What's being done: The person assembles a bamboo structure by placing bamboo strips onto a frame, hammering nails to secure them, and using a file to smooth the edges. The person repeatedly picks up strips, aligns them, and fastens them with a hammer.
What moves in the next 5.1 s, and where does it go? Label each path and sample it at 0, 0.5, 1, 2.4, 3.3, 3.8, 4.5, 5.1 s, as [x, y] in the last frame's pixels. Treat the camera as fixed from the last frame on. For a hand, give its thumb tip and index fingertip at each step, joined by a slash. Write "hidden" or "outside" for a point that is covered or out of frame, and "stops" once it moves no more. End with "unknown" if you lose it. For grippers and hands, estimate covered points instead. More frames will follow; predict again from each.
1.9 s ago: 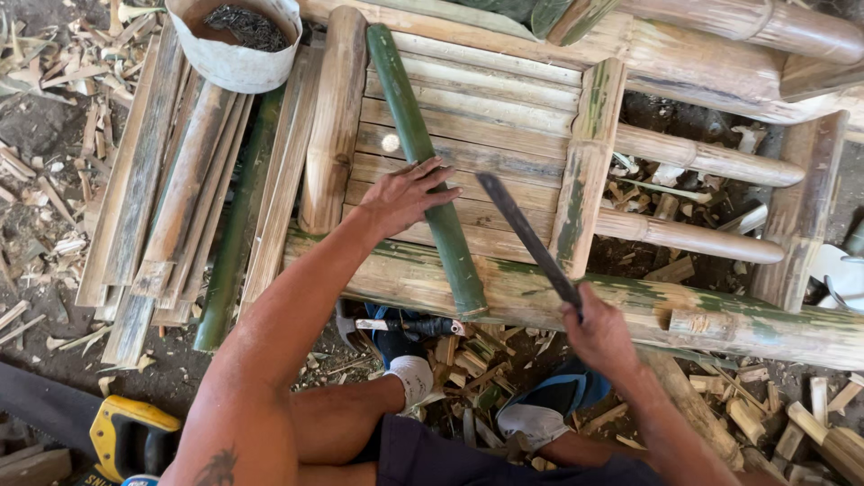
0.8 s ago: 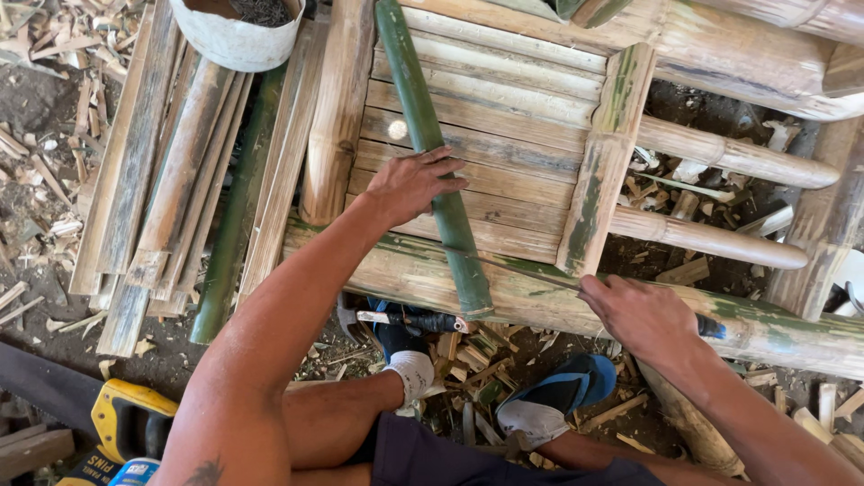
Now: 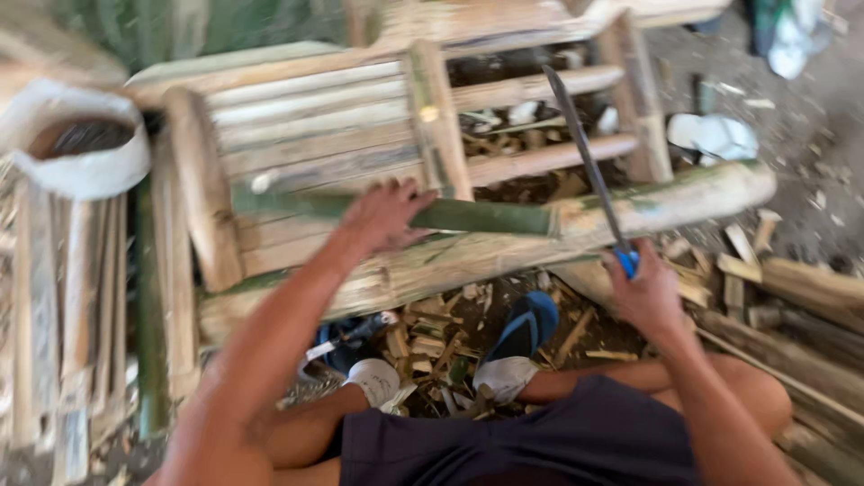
green bamboo strip: [398, 211] [538, 288] [534, 293] [473, 272] [282, 164] [279, 166] [288, 167] [281, 170]
machete with blue handle: [597, 182] [630, 213] [580, 207] [570, 204] [562, 160] stops
claw hammer: [344, 340] [344, 340] [344, 340] [344, 340] [344, 340] [334, 337] [383, 327] [307, 178]
left hand: [425, 236]/[431, 195] [559, 284]/[546, 268] [568, 293]/[548, 263] [519, 276]/[498, 242] [287, 205]/[318, 184] [293, 200]/[309, 176] [299, 202]/[308, 169] [110, 128]/[103, 105]
right hand: [609, 257]/[630, 250] [634, 288]/[653, 272] [598, 262]/[612, 259] [588, 261]/[608, 251] [345, 239]/[349, 212] [322, 353]/[306, 339] [370, 336]/[370, 321] [266, 182]/[274, 181]

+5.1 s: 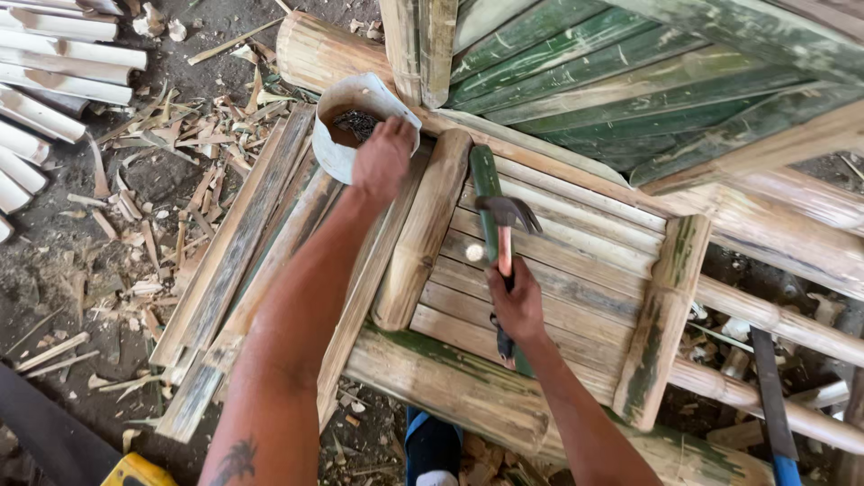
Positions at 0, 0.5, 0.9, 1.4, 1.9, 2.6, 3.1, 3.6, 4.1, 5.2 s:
claw hammer: [505, 270] [502, 246] [499, 247] [501, 246] [502, 248] [509, 209] [581, 327] [598, 434] [570, 418] [597, 436]
left hand: [400, 152]/[407, 132] [381, 137]/[381, 140] [369, 143]/[369, 141] [432, 136]/[435, 131] [465, 145]/[461, 143] [463, 148]/[460, 143] [515, 304]/[519, 291] [518, 362]/[519, 352] [517, 366]/[516, 353] [499, 351]/[520, 331]
right hand: [491, 272]/[496, 274] [490, 252]/[491, 252] [487, 252]/[487, 252] [487, 251]/[490, 252] [489, 252]/[492, 251] [500, 227]/[520, 185] [577, 357]/[594, 318] [594, 465]/[607, 413] [573, 452]/[578, 396] [592, 470]/[608, 417]

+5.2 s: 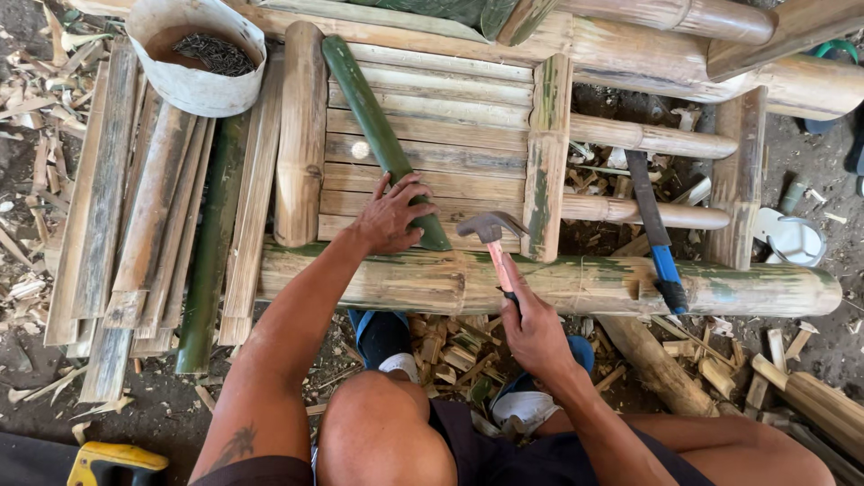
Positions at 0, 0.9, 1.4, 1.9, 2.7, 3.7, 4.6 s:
claw hammer: [502, 270] [502, 257] [489, 257] [481, 272] [425, 208] [380, 123] [373, 107]
left hand: [418, 234]/[433, 210] [420, 234]/[432, 211] [421, 230]/[435, 206] [413, 227]/[436, 203] [356, 160]/[368, 132] [233, 20]/[232, 12] [322, 26]/[316, 14]
right hand: [504, 301]/[509, 251] [493, 286]/[500, 236] [491, 287]/[493, 241] [489, 290]/[492, 246] [422, 218]/[432, 175] [374, 136]/[385, 102] [370, 121]/[384, 78]

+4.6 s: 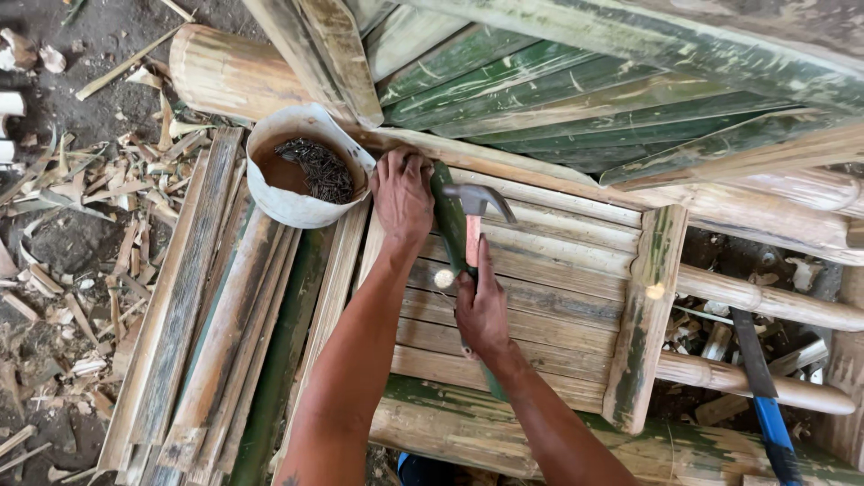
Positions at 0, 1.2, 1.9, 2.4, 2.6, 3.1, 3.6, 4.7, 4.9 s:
claw hammer: [473, 259] [473, 233] [451, 226] [474, 223] [450, 217] [477, 226] [488, 236] [478, 235] [493, 219]
left hand: [428, 168]/[423, 157] [454, 194]/[425, 156] [454, 200]/[388, 153] [456, 206]/[389, 154] [451, 198]/[387, 154] [448, 204]/[386, 156] [350, 147]/[355, 161] [442, 164]/[437, 160] [443, 166]/[439, 159]
right hand: [467, 271]/[488, 232] [463, 247]/[479, 203] [447, 234]/[464, 178] [463, 233]/[490, 191] [446, 239]/[461, 193] [452, 234]/[476, 193] [479, 256]/[503, 215] [474, 250]/[494, 209] [496, 249]/[505, 201]

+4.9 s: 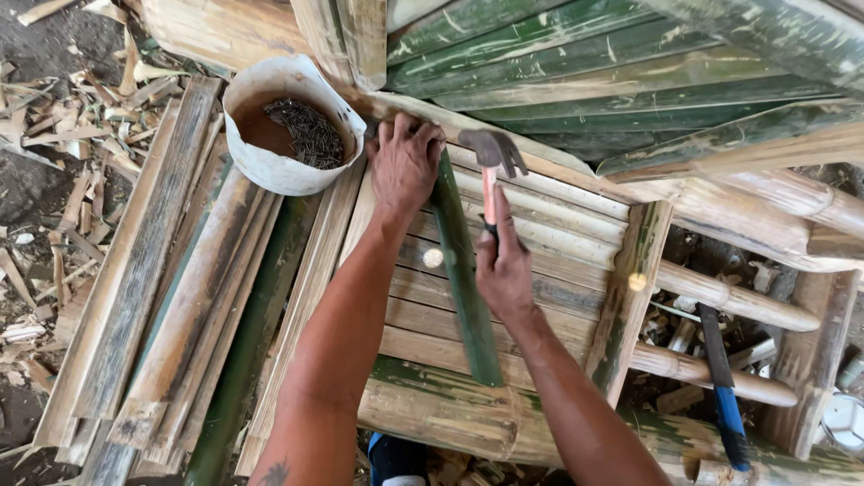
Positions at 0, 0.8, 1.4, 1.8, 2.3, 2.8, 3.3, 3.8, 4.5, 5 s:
green bamboo strip: [251, 339] [251, 339] [251, 339] [251, 339] [251, 339] [251, 339] [251, 339] [263, 354] [703, 450] [643, 440]
claw hammer: [490, 209] [489, 208] [499, 214] [490, 204] [468, 246] [413, 328] [408, 335] [398, 337] stops
left hand: [441, 149]/[437, 140] [437, 155]/[434, 148] [447, 180]/[414, 126] [455, 204]/[408, 122] [426, 250]/[386, 183] [341, 363]/[337, 338] [259, 401]/[239, 372] [258, 392]/[228, 352] outside [723, 450]/[674, 364]
right hand: [490, 241]/[505, 193] [482, 231]/[495, 180] [482, 231]/[499, 186] [490, 227]/[516, 179] [469, 250]/[475, 219] [403, 364]/[421, 329] [349, 427]/[348, 401] [361, 439]/[360, 415] [411, 462]/[447, 398] [676, 405]/[690, 390]

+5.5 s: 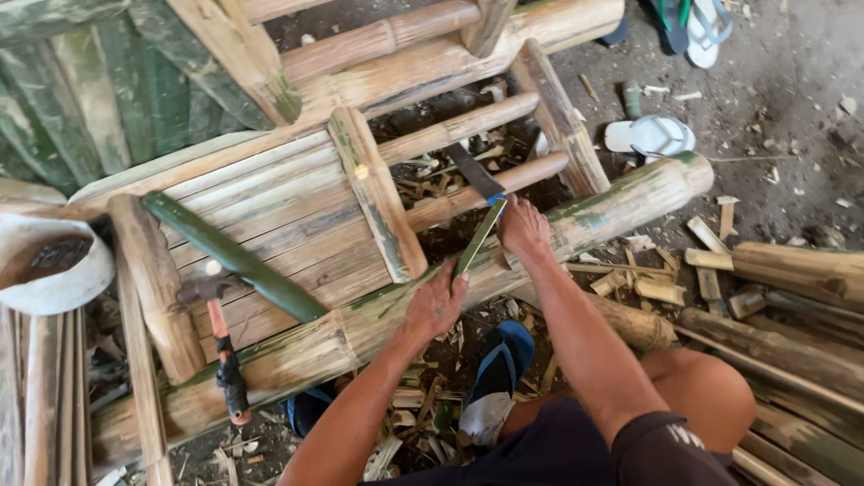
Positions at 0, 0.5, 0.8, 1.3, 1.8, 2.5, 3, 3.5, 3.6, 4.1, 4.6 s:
green bamboo strip: [462, 267] [500, 299] [497, 295] [503, 293] [502, 295] [391, 280] [256, 259] [244, 253] [244, 251] [244, 252] [238, 247]
machete with blue handle: [493, 193] [602, 237] [653, 219] [651, 204] [579, 201] [441, 264] [320, 257] [307, 253] [308, 251] [312, 252] [343, 250]
left hand: [464, 271]/[456, 257] [511, 295]/[501, 289] [505, 294]/[495, 288] [509, 295]/[499, 286] [509, 292]/[499, 284] [382, 241]/[349, 214] [276, 289]/[286, 253] [261, 280]/[274, 250] stops
right hand: [501, 215]/[511, 201] [585, 290]/[598, 279] [578, 278]/[593, 265] [587, 269]/[605, 258] [560, 276]/[581, 261] [440, 314]/[446, 313] [340, 302]/[343, 287] [326, 299]/[333, 284] [326, 298]/[333, 284] [328, 300]/[334, 285] [371, 285]/[378, 277]

